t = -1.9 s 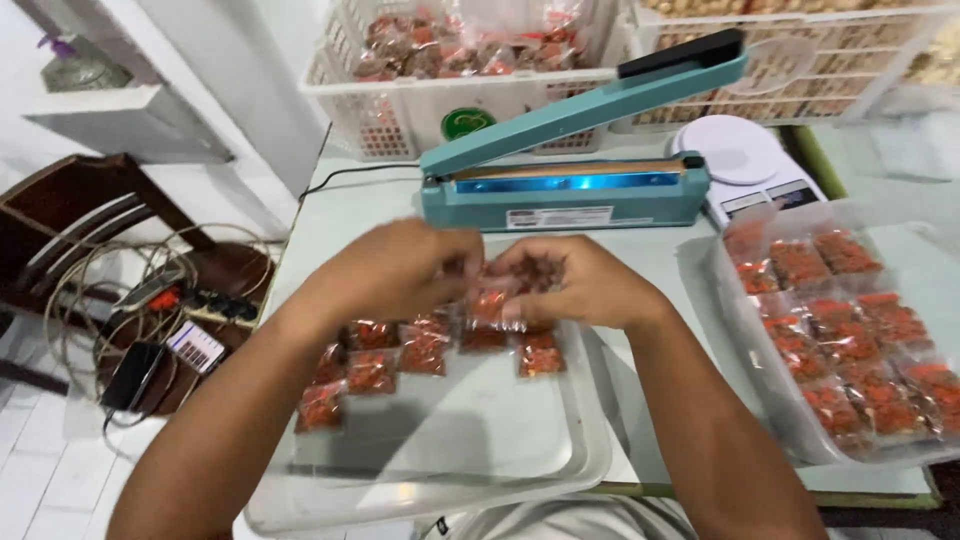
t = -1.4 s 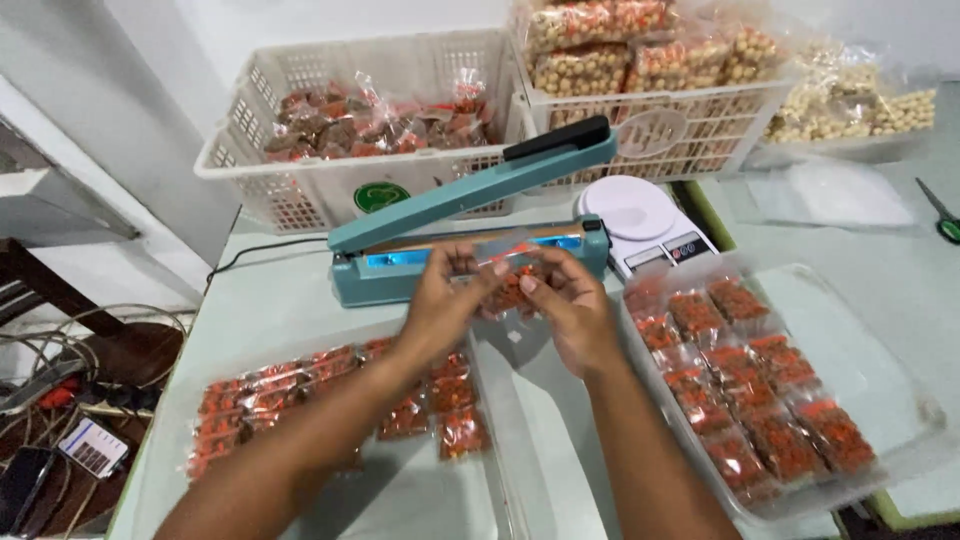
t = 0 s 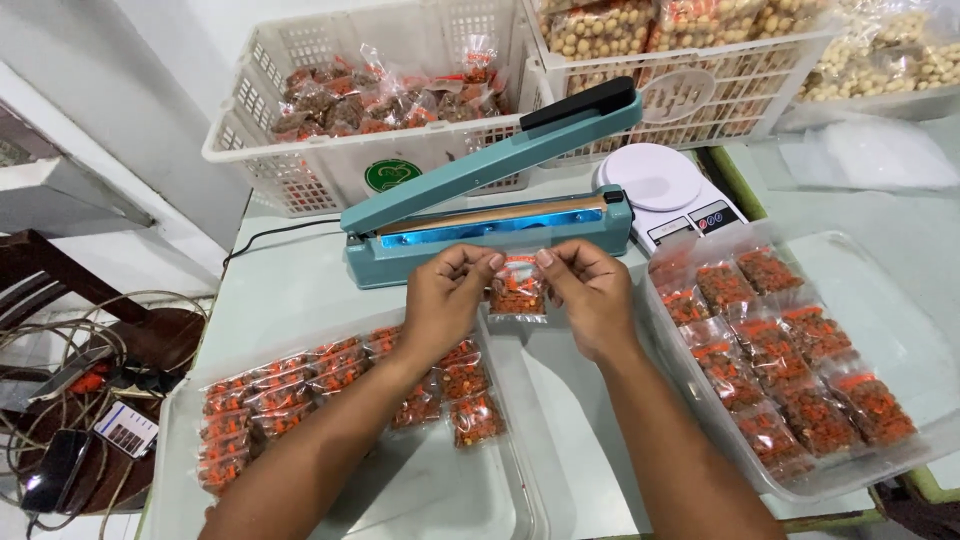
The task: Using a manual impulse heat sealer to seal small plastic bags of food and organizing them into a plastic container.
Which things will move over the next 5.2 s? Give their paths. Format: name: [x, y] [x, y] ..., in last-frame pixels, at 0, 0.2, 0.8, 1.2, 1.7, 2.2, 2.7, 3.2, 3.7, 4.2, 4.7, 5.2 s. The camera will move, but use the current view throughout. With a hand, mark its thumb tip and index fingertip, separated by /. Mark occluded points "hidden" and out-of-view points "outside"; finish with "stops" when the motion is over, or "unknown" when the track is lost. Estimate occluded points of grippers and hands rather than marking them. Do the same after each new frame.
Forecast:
small clear snack bag with orange print: [518, 291] [519, 294] [527, 297] [511, 276] [492, 253] [493, 250] [491, 249] [487, 249] [482, 254] stops
left hand: [498, 253]/[503, 258] [504, 257]/[506, 259] [493, 253]/[507, 272] [492, 253]/[494, 267] [480, 237]/[451, 222] [483, 256]/[474, 241] [476, 253]/[470, 234] [470, 250]/[464, 225] [477, 259]/[465, 247] [476, 257]/[464, 254] [482, 271]/[486, 246] [489, 276]/[495, 247]
right hand: [542, 254]/[541, 263] [546, 253]/[542, 267] [561, 241]/[550, 260] [543, 221]/[537, 242] [500, 250]/[512, 234] [497, 258]/[507, 227] [499, 256]/[513, 220] [496, 254]/[502, 215] [491, 243]/[497, 225] [498, 257]/[473, 218] [500, 244]/[469, 215] [501, 245]/[471, 214]

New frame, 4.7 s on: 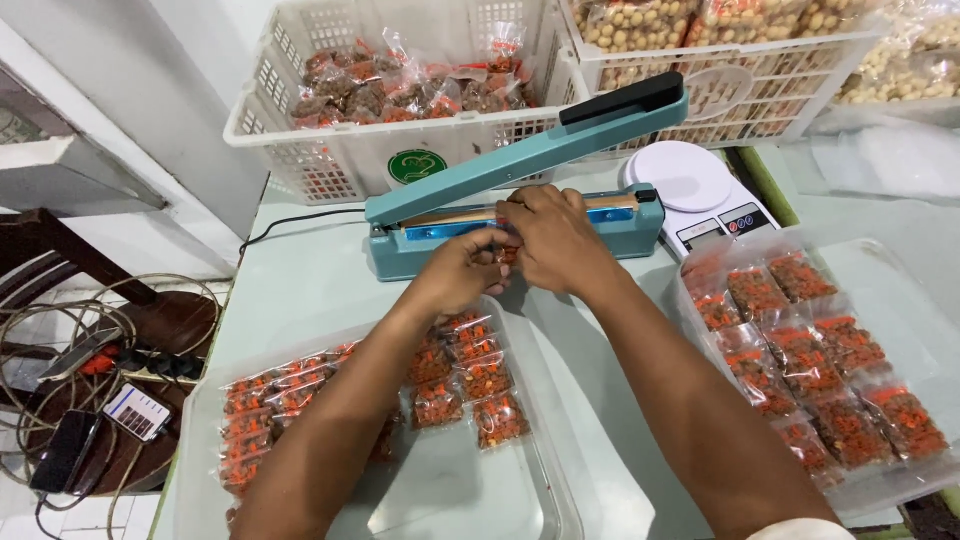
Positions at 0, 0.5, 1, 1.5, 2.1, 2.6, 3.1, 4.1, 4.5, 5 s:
small clear snack bag with orange print: [507, 252] [511, 253] [511, 252] [512, 252] [511, 251] [516, 244] [526, 242] stops
teal heat sealer lever with black handle: [530, 152] [530, 152] [530, 152] [530, 152] [530, 152] [530, 152] [534, 154] [520, 196] stops
right hand: [531, 241]/[500, 210] [532, 242]/[502, 209] [532, 243]/[504, 210] [528, 243]/[502, 208] [523, 239]/[503, 208] [542, 249]/[511, 203] [602, 137]/[604, 85] [559, 170]/[585, 132] [557, 172]/[586, 137] [557, 173]/[586, 140]

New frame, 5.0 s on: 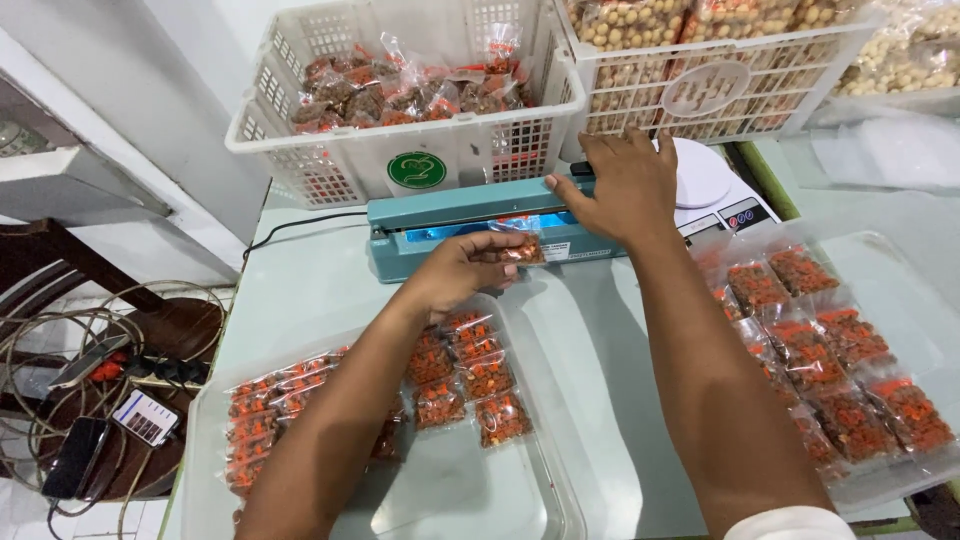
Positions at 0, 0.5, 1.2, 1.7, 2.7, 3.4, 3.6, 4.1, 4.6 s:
left hand: [514, 271]/[523, 239] [518, 240]/[501, 212] [537, 234]/[517, 173] [547, 248]/[523, 174] [545, 259]/[521, 178] [544, 257]/[522, 178] [543, 258]/[522, 178] [544, 263]/[522, 178] [525, 282]/[519, 178]
right hand: [553, 172]/[582, 139] [548, 180]/[577, 140] [531, 200]/[568, 131] [528, 199]/[562, 137] [528, 201]/[568, 143] [529, 201]/[571, 148] stops

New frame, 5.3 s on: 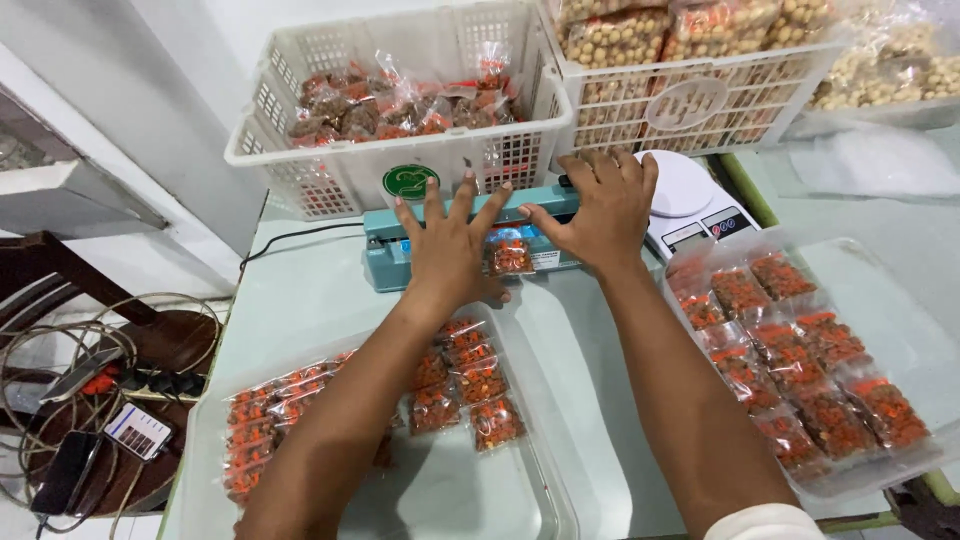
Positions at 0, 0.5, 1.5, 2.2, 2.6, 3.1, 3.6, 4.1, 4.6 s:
small clear snack bag with orange print: [510, 253] [510, 253] [507, 245] [517, 234] [557, 262] [533, 258] [558, 264] [556, 278] [554, 262]
teal heat sealer lever with black handle: [506, 208] [512, 195] [515, 164] stops
left hand: [500, 300]/[505, 187] [504, 293]/[498, 171] [502, 248]/[488, 244] [511, 248]/[501, 247] [535, 258]/[538, 245] [540, 258]/[513, 239] [520, 234]/[509, 234] [569, 300]/[554, 281] [548, 268]/[538, 263]
right hand: [522, 206]/[559, 160] [529, 182]/[563, 127] [507, 243]/[516, 263] [527, 244]/[532, 246] [556, 263]/[564, 252] [527, 293]/[567, 236] [572, 264]/[586, 262] [577, 251]/[585, 253] [538, 283]/[555, 273]

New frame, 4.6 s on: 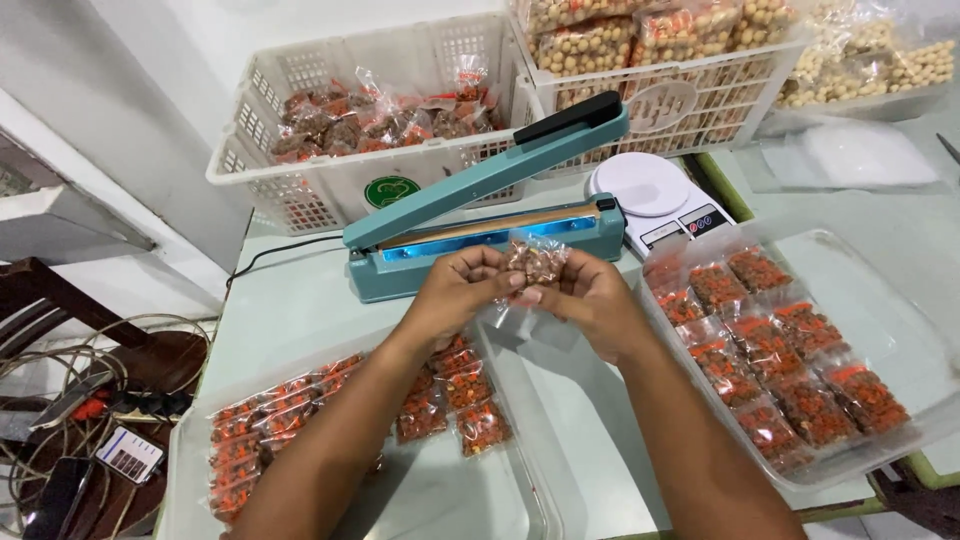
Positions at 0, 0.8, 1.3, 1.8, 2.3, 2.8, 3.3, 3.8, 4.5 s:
small clear snack bag with orange print: [534, 267] [530, 283] [528, 281] [530, 276] [541, 265] [519, 268] [525, 269] [523, 282] [504, 279]
left hand: [525, 273]/[515, 268] [530, 280]/[521, 274] [524, 272]/[516, 264] [521, 280]/[512, 259] [469, 226]/[473, 258] [530, 283]/[513, 273] [517, 261]/[510, 259] [522, 267]/[528, 255] [515, 283]/[510, 254]
right hand: [514, 288]/[531, 277] [520, 288]/[534, 279] [534, 277]/[538, 265] [527, 287]/[536, 270] [543, 278]/[561, 262] [559, 277]/[579, 221] [532, 266]/[533, 257] [552, 256]/[553, 253] [554, 270]/[545, 259]

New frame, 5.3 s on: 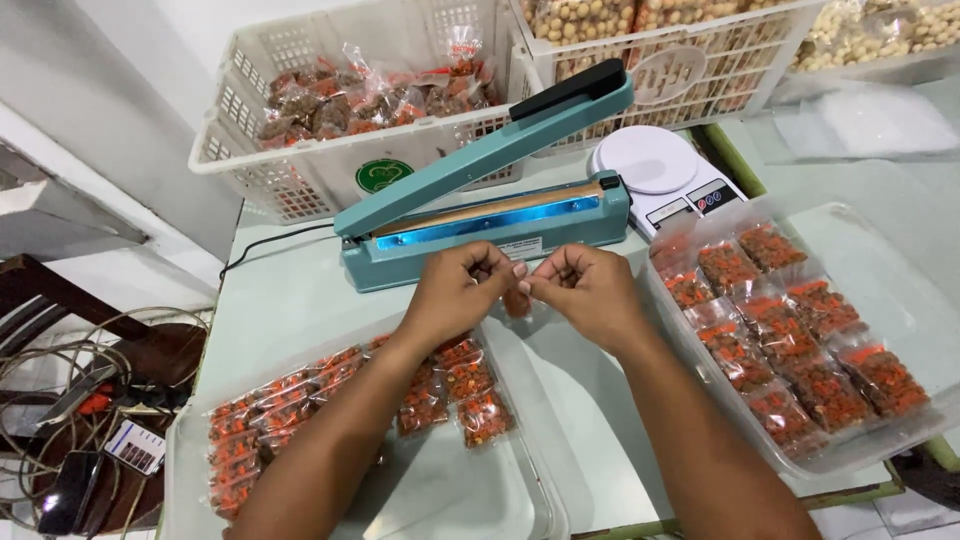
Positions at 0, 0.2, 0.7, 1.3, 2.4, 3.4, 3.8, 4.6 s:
small clear snack bag with orange print: [516, 295] [518, 291] [523, 303] [523, 300] [531, 276] [534, 295] [528, 303] [522, 310]
right hand: [528, 286]/[537, 283] [522, 295]/[534, 289] [517, 300]/[529, 296] [515, 302]/[531, 300] [541, 280]/[551, 259] [547, 273]/[531, 272] [539, 277]/[531, 271] [531, 284]/[532, 287]

